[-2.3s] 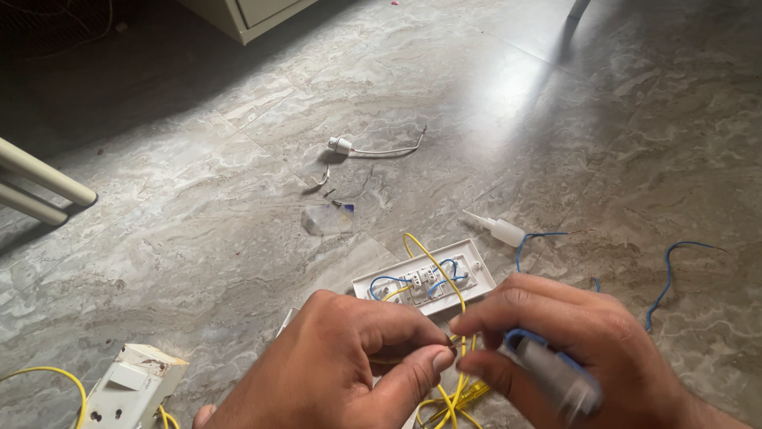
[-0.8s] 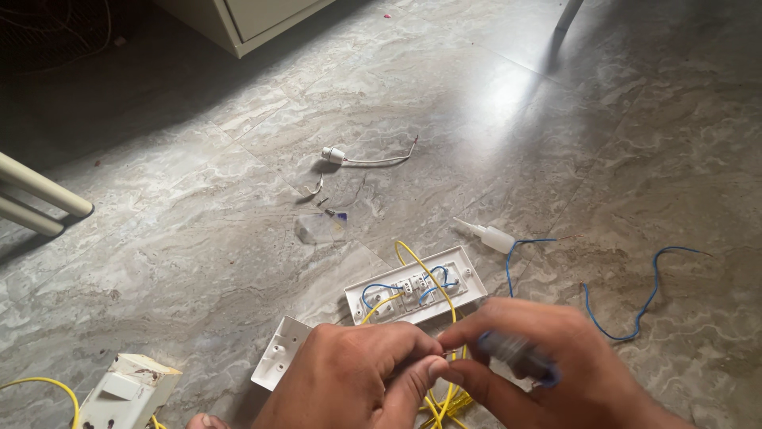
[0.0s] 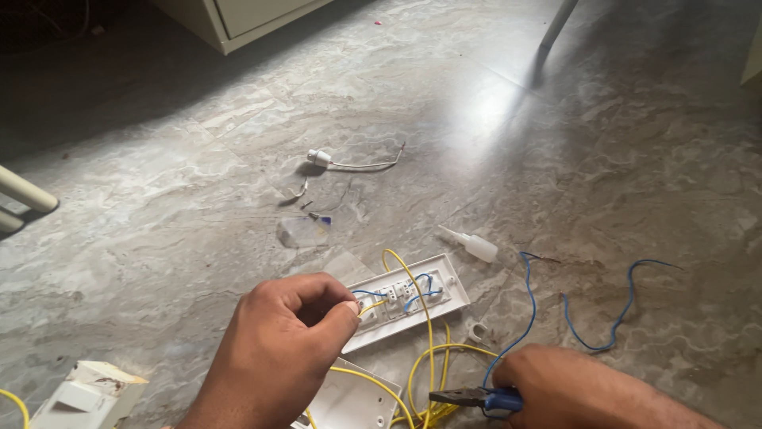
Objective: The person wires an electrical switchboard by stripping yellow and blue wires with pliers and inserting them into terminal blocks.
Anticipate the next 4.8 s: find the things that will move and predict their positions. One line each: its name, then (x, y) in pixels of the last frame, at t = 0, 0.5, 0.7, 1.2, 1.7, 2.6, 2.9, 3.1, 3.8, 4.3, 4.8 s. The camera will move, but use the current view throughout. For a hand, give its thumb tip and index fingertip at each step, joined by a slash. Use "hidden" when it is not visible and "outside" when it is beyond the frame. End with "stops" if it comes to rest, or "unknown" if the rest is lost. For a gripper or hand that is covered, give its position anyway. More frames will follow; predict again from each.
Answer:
white switchboard panel: (399, 298) (411, 297) (416, 289) (435, 298) (437, 285) (402, 257) (401, 251) (405, 250) (415, 248) (422, 250) (424, 254)
long yellow wire: (429, 357) (433, 346) (433, 351) (439, 329) (432, 314) (425, 312) (425, 305) stops
short blue jumper wire: (419, 292) (428, 292) (430, 295) (447, 278) (449, 272) hidden hidden hidden (422, 240) (427, 245) (428, 248)
left hand: (350, 315)/(350, 322) (392, 305)/(389, 311) (396, 305)/(393, 305) (406, 295)/(407, 301) (416, 286)/(418, 289) (411, 279)/(414, 273) (405, 273)/(415, 273) (406, 272)/(414, 272) (403, 270)/(410, 278) (410, 281)/(416, 274) (404, 274)/(410, 279)
right hand: (517, 418)/(519, 404) (436, 319)/(428, 299) (423, 324)/(417, 303) (428, 296)/(433, 297) (441, 263)/(444, 280) (417, 275)/(423, 288) (417, 272)/(418, 279) (415, 275)/(416, 271) (418, 281)/(414, 283) stops

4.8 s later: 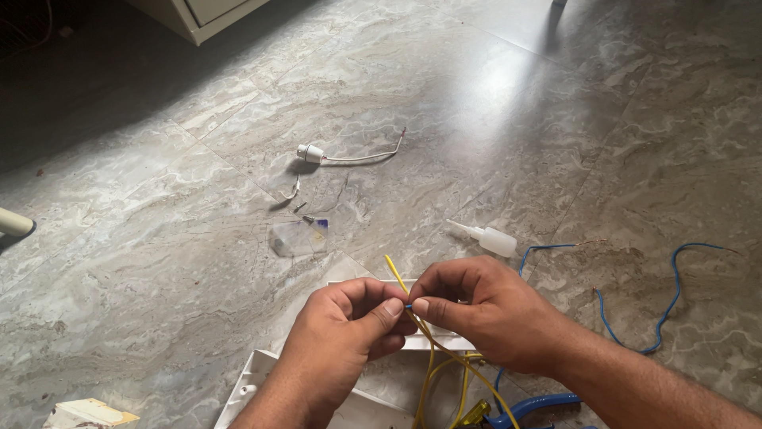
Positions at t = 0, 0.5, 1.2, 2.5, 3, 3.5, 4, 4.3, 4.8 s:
white switchboard panel: (405, 315) (405, 316) (410, 301) (396, 313) (398, 317) (394, 314) (395, 314) (397, 318) (390, 330)
long yellow wire: (427, 334) (428, 337) (427, 338) (432, 353) (429, 353) (426, 354) (426, 353) (422, 355) (431, 344)
left hand: (396, 299)/(405, 303) (396, 301)/(405, 303) (403, 306)/(403, 309) (399, 327)/(399, 338) (391, 330)/(387, 321) (398, 329)/(394, 335) (395, 315)/(395, 332) (395, 327)/(388, 328) (404, 297)/(405, 291)
right hand: (419, 307)/(412, 311) (418, 307)/(409, 305) (423, 317)/(416, 310) (422, 336)/(415, 330) (412, 331)/(408, 327) (411, 335)/(406, 327) (412, 328)/(411, 324) (407, 328)/(403, 321) (406, 298)/(401, 300)

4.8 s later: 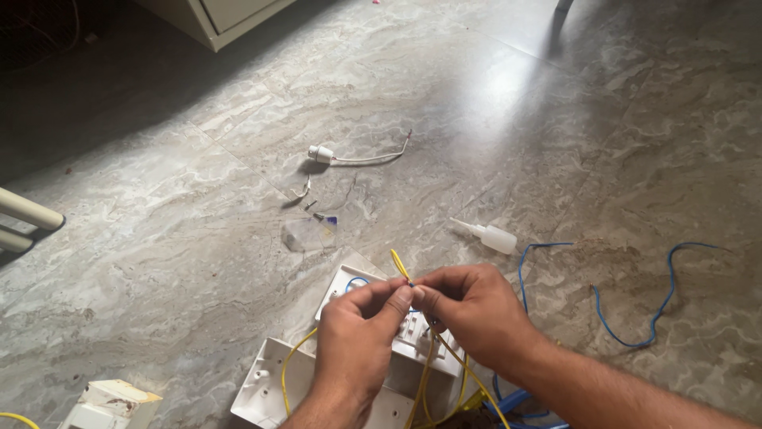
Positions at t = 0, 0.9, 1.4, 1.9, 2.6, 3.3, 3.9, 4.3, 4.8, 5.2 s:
blue-handled pliers: (512, 405) (512, 405) (512, 405) (512, 405) (512, 405) outside (539, 337) (513, 292) (516, 291) (520, 299)
white switchboard panel: (396, 319) (388, 319) (358, 337) (362, 350) (341, 332) stops
long yellow wire: (436, 338) (430, 342) (463, 343) (464, 351) (465, 361) (450, 372) (452, 365) (453, 358) stops
left hand: (411, 294)/(412, 288) (414, 287)/(434, 294) (444, 315)/(445, 331) (445, 331)/(448, 337) (447, 345)/(449, 337) (434, 319)/(431, 320) (430, 316)/(428, 314) (428, 314)/(428, 316) (432, 311)/(434, 317) (435, 319)/(434, 312)
right hand: (413, 295)/(408, 297) (445, 299)/(427, 264) (458, 321)/(462, 310) (454, 337)/(455, 324) (454, 343)/(472, 340) outside/(497, 411) (519, 367)/(489, 344) (524, 299)/(477, 256) (526, 292)/(481, 251) (534, 289)/(506, 269)

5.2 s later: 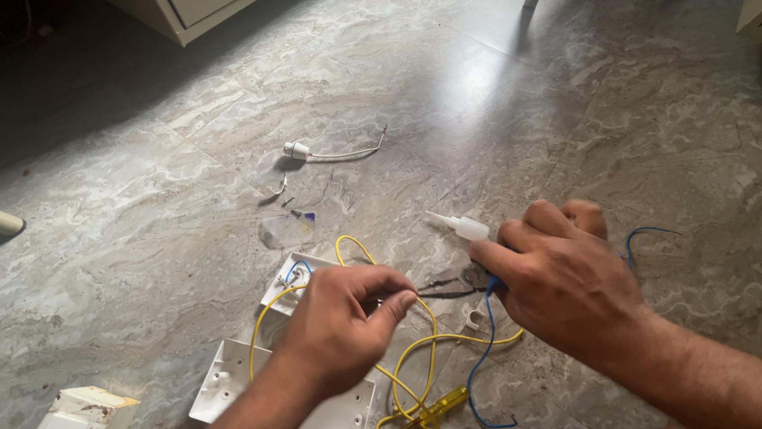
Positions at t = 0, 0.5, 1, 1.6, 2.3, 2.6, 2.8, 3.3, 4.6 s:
blue-handled pliers: (491, 279) (501, 314) (491, 275) (494, 285) (498, 282) (487, 281) (489, 282) (506, 272) (510, 331)
white switchboard panel: (324, 303) (327, 302) (325, 305) (325, 305) (332, 301) (328, 308) (327, 309) (327, 309) (339, 297)
left hand: (412, 301)/(411, 295) (414, 313)/(418, 304) (412, 297)/(413, 293) (411, 300)/(409, 298) (419, 309)/(420, 301) (418, 299)/(417, 298) (417, 299)/(414, 300) (416, 296)/(418, 294) (426, 328)/(424, 321)
right hand: (504, 269)/(478, 252) (495, 350)/(535, 350) (497, 283)/(490, 267) (504, 288)/(502, 279) (496, 296)/(496, 269) (510, 293)/(492, 271) (515, 295)/(500, 279) (520, 279)/(517, 269) (484, 351)/(541, 377)

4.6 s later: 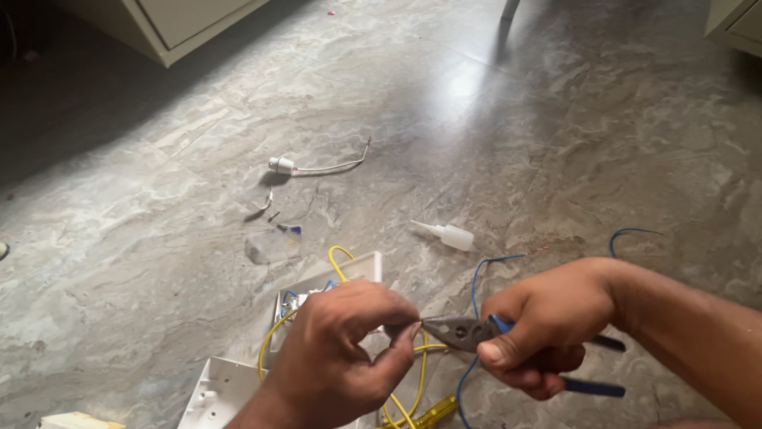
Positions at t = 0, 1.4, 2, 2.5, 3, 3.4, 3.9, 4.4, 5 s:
blue-handled pliers: (500, 340) (485, 308) (493, 302) (485, 271) (479, 278) (484, 305) (501, 328) (497, 304) (495, 304)
left hand: (414, 340)/(412, 332) (408, 308)/(407, 308) (412, 310)/(411, 309) (401, 294)/(402, 292) (402, 296)/(402, 291) (405, 304)/(407, 300) (415, 324)/(414, 316) (414, 325)/(415, 318) (422, 315)/(416, 308)
right hand: (474, 361)/(532, 386) (474, 331)/(508, 312) (476, 323)/(499, 308) (491, 280)/(483, 265) (502, 291)/(492, 280) (478, 323)/(503, 312) (501, 362)/(531, 372) (490, 319)/(502, 304) (502, 323)/(511, 310)

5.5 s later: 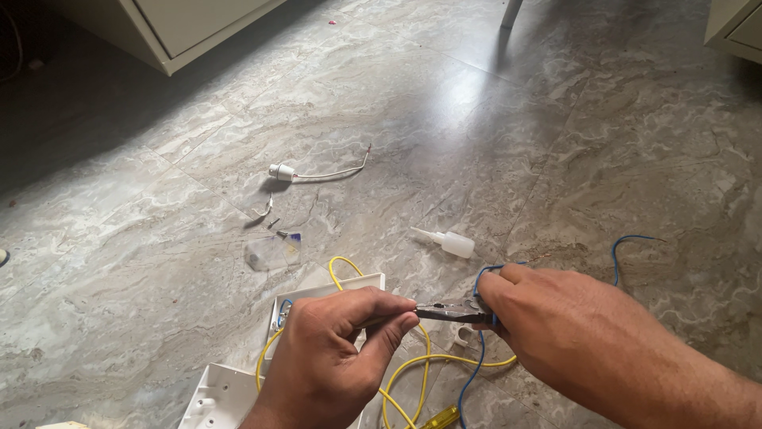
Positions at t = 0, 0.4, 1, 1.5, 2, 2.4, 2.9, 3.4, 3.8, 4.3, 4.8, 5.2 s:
blue-handled pliers: (488, 313) (513, 348) (519, 319) (525, 346) (549, 356) (549, 356) (549, 356) (549, 356) (549, 356) (549, 356) hidden hidden
white switchboard panel: (325, 321) (336, 316) (326, 327) (341, 346) (344, 342) (361, 341) (365, 338) (355, 341) (359, 340) (355, 333) (386, 302) (402, 300)
long yellow wire: (427, 355) (430, 357) (428, 360) (427, 380) (424, 393) (347, 286) (366, 372) (300, 274) (254, 312) (283, 334) (264, 317) (252, 327)
short blue jumper wire: hidden hidden hidden (393, 338) (380, 318) (377, 322) (376, 312) (380, 318) (377, 320) (371, 317) (379, 302) (392, 316)
left hand: (412, 323)/(409, 314) (412, 335)/(418, 324) (403, 314)/(402, 314) (389, 317)/(382, 317) (368, 308)/(374, 316) (362, 314)/(366, 323) (369, 325)/(374, 324) (234, 324)/(258, 296) (327, 348)/(309, 313) (316, 357)/(309, 311) (363, 316)/(362, 317) (368, 315)/(373, 304)
right hand: (497, 321)/(496, 307) (499, 377)/(556, 399) (505, 346)/(552, 358) (531, 380)/(549, 340) (388, 334)/(391, 320) (387, 330)/(378, 319) (393, 323)/(385, 313) (397, 323)/(393, 314) (391, 326)/(386, 316) (391, 325)/(384, 314) (405, 306)/(387, 294) (421, 325)/(403, 310)

